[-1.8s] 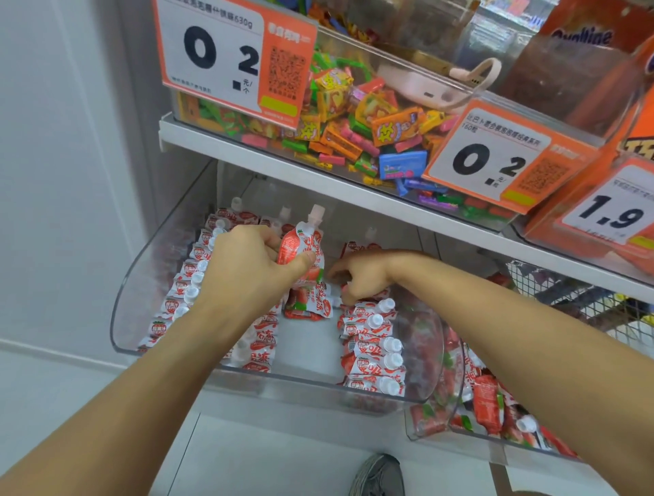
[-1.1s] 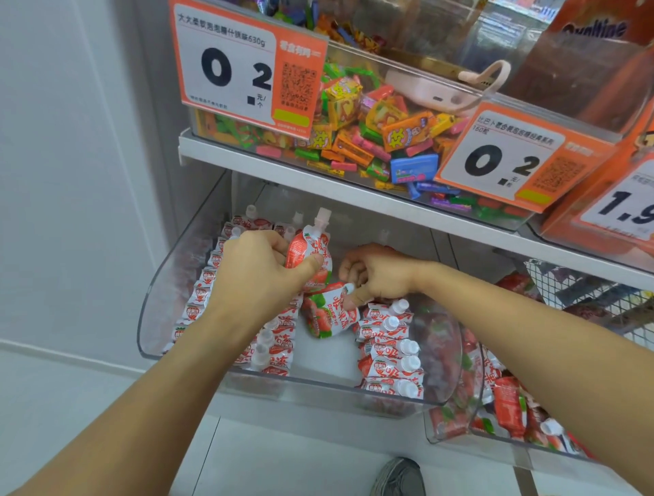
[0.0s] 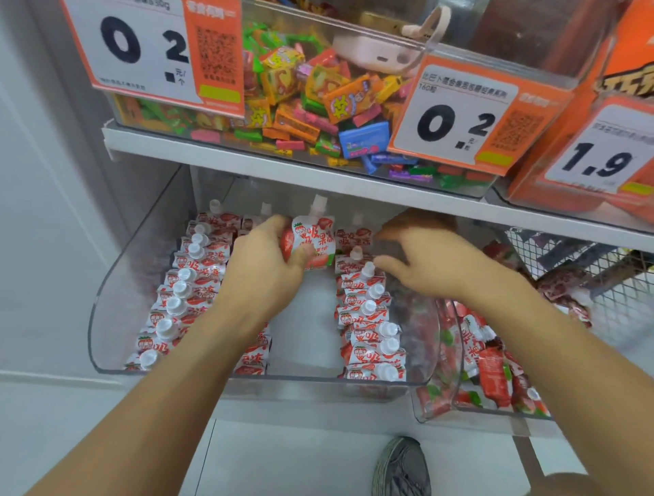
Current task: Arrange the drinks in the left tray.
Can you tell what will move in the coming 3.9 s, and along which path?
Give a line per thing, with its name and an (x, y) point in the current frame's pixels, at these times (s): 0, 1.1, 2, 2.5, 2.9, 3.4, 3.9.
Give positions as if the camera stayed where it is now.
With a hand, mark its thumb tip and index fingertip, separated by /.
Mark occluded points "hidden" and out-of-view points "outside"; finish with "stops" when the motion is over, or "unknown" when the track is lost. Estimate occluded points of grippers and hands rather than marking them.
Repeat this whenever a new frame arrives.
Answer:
red and white jelly drink pouch: (312, 239) (373, 241) (389, 249) (383, 251) (377, 250) (372, 250) (377, 247)
left hand: (310, 241)/(300, 221) (354, 230)/(351, 227) (368, 277)/(362, 290) (361, 230)/(342, 237) (362, 221)/(349, 241) (357, 228)/(361, 232) (373, 230)/(353, 239)
right hand: (373, 257)/(378, 241) (409, 267)/(408, 262) (410, 269)/(406, 262) stops

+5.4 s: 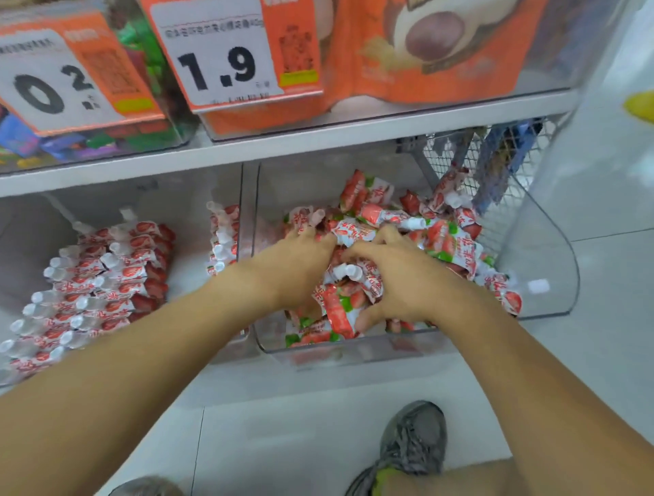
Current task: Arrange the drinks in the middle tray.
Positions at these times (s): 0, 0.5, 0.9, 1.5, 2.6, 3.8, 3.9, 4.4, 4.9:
red and white jelly drink pouch: (329, 262) (307, 239) (268, 241) (272, 244) (301, 314) (315, 286) (319, 281) hidden hidden
red and white jelly drink pouch: hidden hidden hidden (441, 204) (308, 236) hidden hidden hidden hidden
red and white jelly drink pouch: hidden hidden hidden hidden hidden (398, 223) (398, 201) (388, 218) (406, 222)
left hand: (313, 312)/(328, 249) (318, 238)/(297, 216) (274, 237)/(264, 215) (283, 243)/(273, 221) (312, 327)/(305, 308) (323, 274)/(313, 267) (325, 267)/(316, 257) (320, 303)/(306, 265) (318, 314)/(309, 286)
right hand: (352, 331)/(337, 256) (335, 286)/(345, 263) (326, 326)/(324, 288) (417, 195)/(430, 183) (307, 252)/(291, 212) (419, 201)/(424, 172) (392, 203)/(384, 165) (360, 250)/(397, 241) (376, 250)/(398, 224)

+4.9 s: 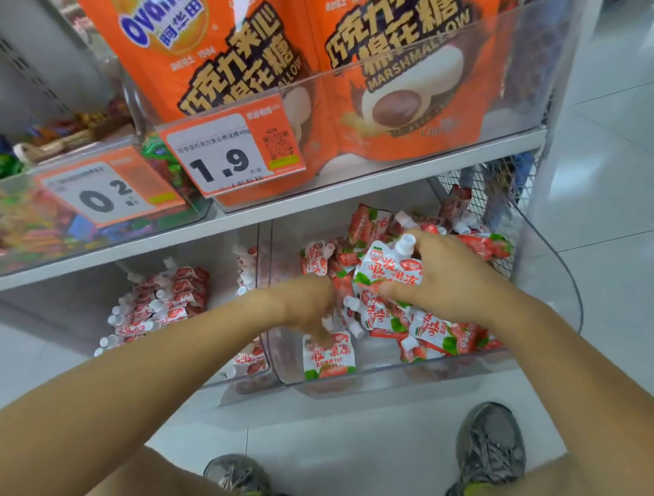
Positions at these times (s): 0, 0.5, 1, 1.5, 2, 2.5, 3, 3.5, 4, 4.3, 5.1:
red and white jelly drink pouch: (329, 355) (332, 362) (307, 366) stops
red and white jelly drink pouch: (388, 270) (318, 333) (293, 349) (284, 347) (279, 345) stops
red and white jelly drink pouch: hidden (316, 311) (316, 311) (316, 311) (316, 311) (318, 306) (310, 291) (323, 305) (308, 310) (313, 312) (317, 324)
left hand: (333, 345)/(324, 318) (324, 388)/(326, 359) (301, 379)/(268, 317) (297, 376)/(267, 320) (295, 375)/(267, 319) (300, 371)/(269, 319) (297, 360)/(268, 318) (296, 361)/(269, 318) (296, 363)/(268, 316) (295, 364)/(269, 317) (327, 361)/(310, 305)
right hand: (375, 287)/(395, 260) (316, 327)/(321, 317) (302, 341)/(304, 343) (296, 372)/(312, 334) (291, 364)/(295, 347) (315, 314)/(310, 277) (300, 298)/(300, 272) (315, 307)/(293, 287) (297, 321)/(314, 298) (317, 317)/(311, 295) (349, 337)/(312, 322)

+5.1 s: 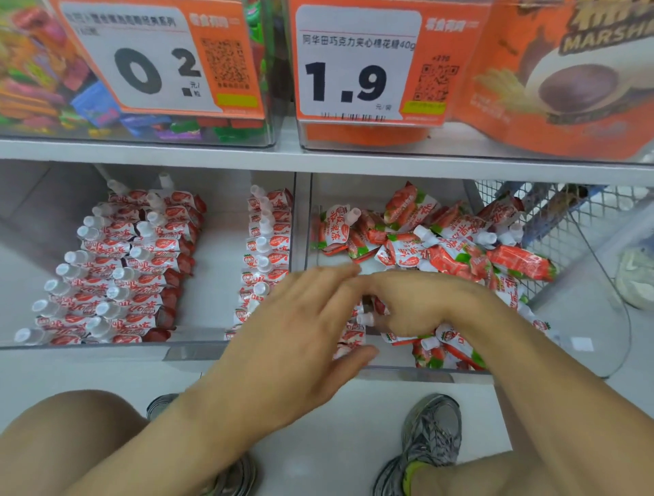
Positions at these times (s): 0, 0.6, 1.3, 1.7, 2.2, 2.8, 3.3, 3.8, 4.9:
red and white jelly drink pouch: (393, 322) (394, 270) (336, 292) stops
red and white jelly drink pouch: (334, 228) (334, 228) (334, 228) (334, 228) (334, 228) (334, 228) (336, 227) (337, 265) (350, 274)
left hand: (376, 354)/(364, 287) (366, 373)/(354, 317) (355, 363)/(319, 270) (354, 362)/(321, 273) (353, 362)/(325, 276) (347, 354)/(323, 274) (348, 357)/(322, 273) (347, 356)/(322, 275) (357, 316)/(345, 268)
right hand: (372, 323)/(333, 296) (384, 260)/(400, 257) (324, 293)/(319, 289) (329, 288)/(335, 272) (331, 306)/(343, 272) (351, 310)/(356, 277) (350, 231)/(342, 214) (337, 268)/(337, 253) (381, 293)/(363, 269)

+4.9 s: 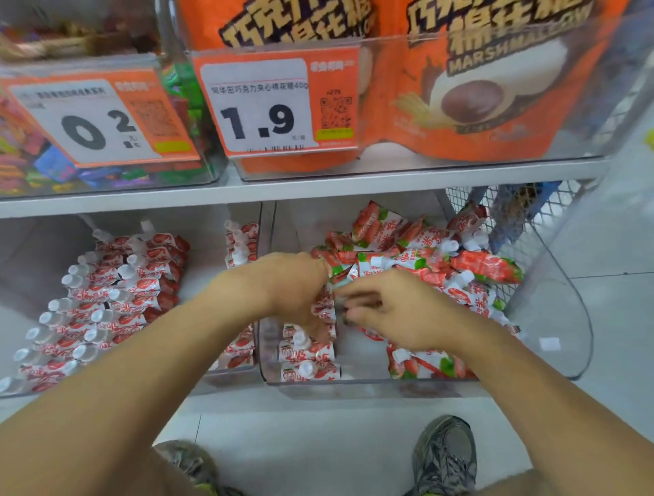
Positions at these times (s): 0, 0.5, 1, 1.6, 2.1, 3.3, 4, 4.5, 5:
red and white jelly drink pouch: hidden (412, 239) (295, 261) (262, 271) (258, 267) stops
red and white jelly drink pouch: (333, 260) (333, 260) hidden hidden (318, 255) (302, 252) (291, 253) (284, 259) (281, 258)
left hand: (328, 336)/(317, 289) (342, 336)/(324, 290) (289, 322)/(267, 257) (287, 321)/(254, 247) (283, 319)/(249, 243) (284, 323)/(259, 246) (283, 325)/(252, 245) (277, 327)/(252, 245) (277, 329)/(257, 246)
right hand: (348, 310)/(330, 288) (388, 232)/(393, 226) (305, 275)/(305, 241) (322, 274)/(305, 270) (317, 261)/(305, 240) (314, 254)/(312, 243) (321, 258)/(318, 246) (310, 261)/(308, 251) (297, 259)/(297, 248)

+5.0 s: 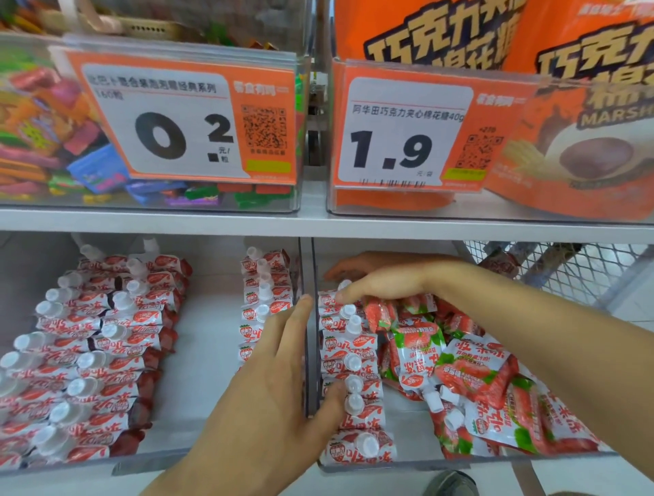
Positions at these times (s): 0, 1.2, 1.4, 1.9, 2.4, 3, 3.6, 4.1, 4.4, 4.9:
red and white jelly drink pouch: (337, 301) (355, 300) stops
red and white jelly drink pouch: hidden (385, 262) (390, 281) (393, 289) (374, 271) (359, 269) (349, 286) (361, 294) stops
left hand: (353, 395)/(318, 286) (359, 383)/(314, 281) (357, 383)/(311, 280) (358, 389)/(314, 283) (356, 387)/(314, 285) (355, 386)/(312, 283) (357, 389)/(318, 287) (355, 385)/(314, 284) stops
right hand: (333, 298)/(326, 283) (373, 279)/(389, 256) (386, 301)/(385, 270) (402, 293)/(344, 289) (379, 288)/(368, 269) (343, 257)/(344, 265) (330, 275)/(333, 284) (333, 279)/(327, 272) (335, 323)/(338, 262) (401, 374)/(378, 316)

